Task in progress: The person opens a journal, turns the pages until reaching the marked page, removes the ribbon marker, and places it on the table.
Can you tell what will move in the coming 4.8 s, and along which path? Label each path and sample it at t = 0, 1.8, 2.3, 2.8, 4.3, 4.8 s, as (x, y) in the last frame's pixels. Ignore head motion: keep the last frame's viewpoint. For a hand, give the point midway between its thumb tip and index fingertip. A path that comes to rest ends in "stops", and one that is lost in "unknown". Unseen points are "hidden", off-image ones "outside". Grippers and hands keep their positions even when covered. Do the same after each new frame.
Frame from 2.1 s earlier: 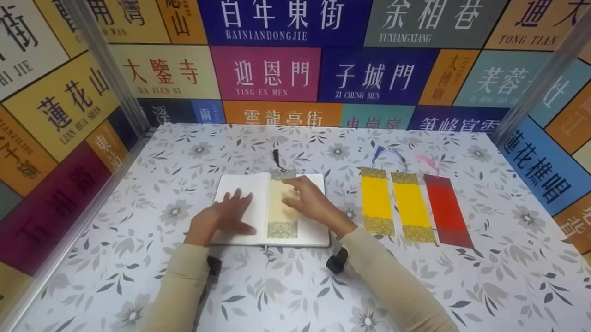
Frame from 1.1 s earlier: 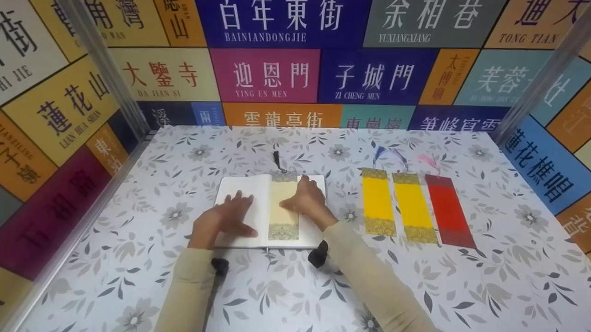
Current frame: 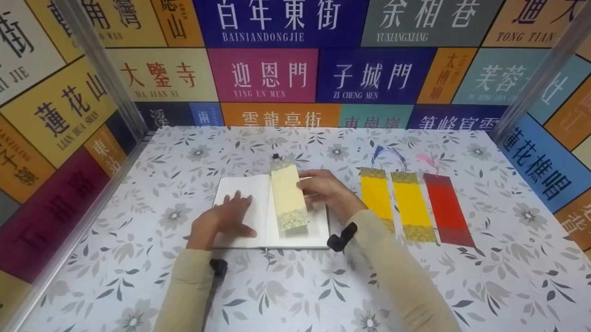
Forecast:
cream bookmark with black tassel: (289, 196) (454, 149) (476, 182) (484, 212) stops
right hand: (302, 177) (474, 140) (494, 175) (504, 203) unknown

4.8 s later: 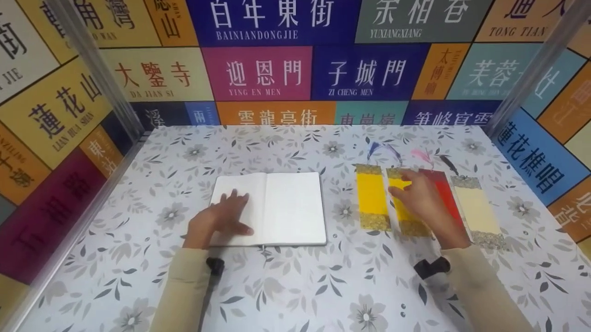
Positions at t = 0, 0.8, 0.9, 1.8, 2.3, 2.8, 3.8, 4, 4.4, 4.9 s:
green hardcover journal: (266, 208) (266, 208) (266, 208) (267, 208) (266, 207) (265, 208) (269, 204) (272, 204) (284, 204) (293, 203)
right hand: (400, 176) (330, 201) (329, 202) (325, 212) (326, 212) (325, 212) (325, 212) (325, 212) (325, 209) (329, 195)

